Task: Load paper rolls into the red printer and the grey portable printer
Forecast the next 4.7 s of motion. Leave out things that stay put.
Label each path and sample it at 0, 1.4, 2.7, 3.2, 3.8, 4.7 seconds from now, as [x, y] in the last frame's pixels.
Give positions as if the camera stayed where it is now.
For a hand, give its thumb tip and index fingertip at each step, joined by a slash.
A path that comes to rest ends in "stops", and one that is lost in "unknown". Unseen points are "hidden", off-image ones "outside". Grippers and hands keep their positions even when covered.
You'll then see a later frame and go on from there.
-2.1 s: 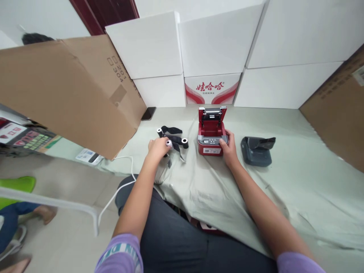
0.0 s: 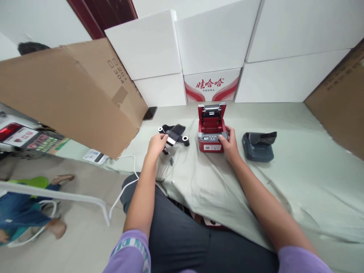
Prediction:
paper roll with black tail: [185, 140] [185, 140] [190, 134] [196, 137] [196, 146] [214, 128]
left hand: [167, 135]/[168, 140] [167, 138]/[173, 134] [188, 136]/[184, 131] [195, 142]/[188, 135] [199, 149]/[196, 141] [205, 157]/[205, 156]
right hand: [219, 135]/[223, 126] [219, 135]/[223, 127] [219, 135]/[224, 127] [219, 135]/[224, 126] [198, 150]/[195, 142] [217, 130]/[215, 124]

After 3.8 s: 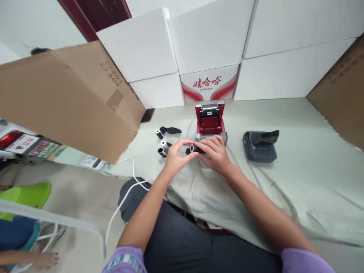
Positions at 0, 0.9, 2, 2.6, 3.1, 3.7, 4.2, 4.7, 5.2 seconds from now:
red printer: [210, 127] [210, 127] [210, 127] [208, 136] [207, 136] [209, 134] [236, 108] [241, 116] [241, 116]
grey portable printer: [259, 147] [259, 147] [259, 147] [259, 147] [259, 147] [259, 147] [259, 147] [259, 147] [222, 147]
paper roll with black tail: [193, 149] [213, 130] [206, 122] hidden hidden hidden hidden hidden hidden
left hand: [197, 152]/[193, 144] [204, 160]/[204, 158] [203, 164]/[206, 154] [204, 163]/[207, 156] [200, 158]/[204, 153] [208, 149]/[202, 131] [235, 124]/[228, 110] [244, 136]/[232, 121] [222, 162]/[214, 140]
right hand: [195, 153]/[192, 145] [215, 132]/[213, 125] [209, 124]/[206, 124] [210, 122]/[209, 131] [208, 128]/[212, 119] [211, 149]/[217, 125] [243, 120]/[239, 106] [267, 121]/[264, 121] [237, 134]/[225, 135]

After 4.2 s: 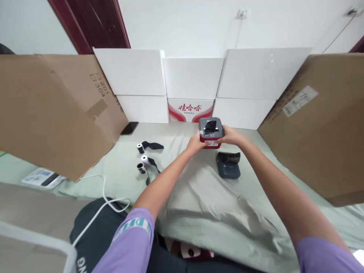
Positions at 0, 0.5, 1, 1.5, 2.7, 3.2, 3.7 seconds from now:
grey portable printer: [228, 165] [228, 165] [199, 164] [194, 165] stops
left hand: [210, 145]/[205, 133] [217, 156]/[208, 143] [198, 179]/[193, 158] [194, 179]/[185, 156] [192, 179]/[185, 153] [192, 178]/[185, 155] [188, 178]/[186, 157]
right hand: [216, 143]/[213, 131] [232, 145]/[231, 145] [211, 153]/[202, 154] [206, 162]/[203, 156] [205, 163]/[203, 156] [199, 154]/[197, 155] [195, 159]/[196, 157]

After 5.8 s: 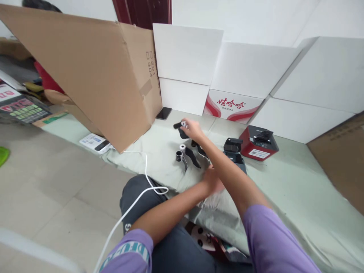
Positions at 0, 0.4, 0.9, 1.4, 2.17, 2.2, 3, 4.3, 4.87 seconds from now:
grey portable printer: [235, 157] [234, 162] [234, 162] [234, 163] [234, 162] [234, 162] [235, 165] [271, 167] [273, 176]
paper roll with black tail: [180, 125] [251, 150] [266, 150] [234, 153] [234, 156] [235, 155] hidden hidden hidden
left hand: [227, 178]/[229, 170] [226, 178]/[225, 160] [226, 179]/[226, 160] [226, 179]/[226, 160] [227, 178]/[226, 160] [227, 178]/[226, 160] [227, 178]/[228, 158] [226, 178]/[225, 157] [235, 168]/[233, 151]
right hand: [182, 126]/[181, 123] [257, 150]/[254, 149] [267, 151]/[254, 152] [237, 155]/[235, 151] [236, 158]/[235, 152] [236, 157]/[235, 153] [238, 158]/[233, 161] [258, 173]/[286, 164] [291, 152]/[293, 151]

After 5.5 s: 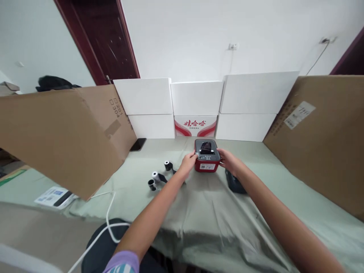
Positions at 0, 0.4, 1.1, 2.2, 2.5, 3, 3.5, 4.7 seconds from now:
red printer: [206, 155] [200, 169] stops
paper roll with black tail: hidden hidden [199, 163] [187, 152] [166, 155] [157, 169] [164, 171] [166, 171]
right hand: [217, 150]/[213, 154] [214, 171]/[210, 168] [211, 188]/[211, 177] stops

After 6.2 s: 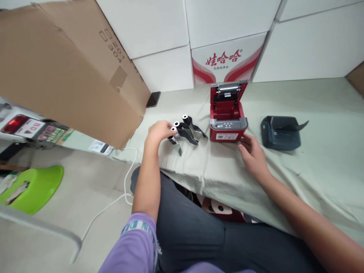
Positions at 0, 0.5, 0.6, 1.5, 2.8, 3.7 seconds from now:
red printer: [227, 118] [227, 118] [227, 118] [231, 120] [231, 121] [264, 96]
white paper roll with black tail: [173, 131] [183, 115] [191, 115] [224, 121] hidden hidden
left hand: [177, 133]/[173, 132] [190, 115]/[189, 110] [197, 116]/[195, 108] [239, 88]/[237, 89] [227, 116]/[218, 112] [263, 105]/[255, 87]
right hand: [237, 144]/[240, 134] [238, 144]/[240, 134] [238, 144]/[240, 134] [238, 146]/[239, 134] [236, 137]/[244, 115] [269, 106]/[271, 90]

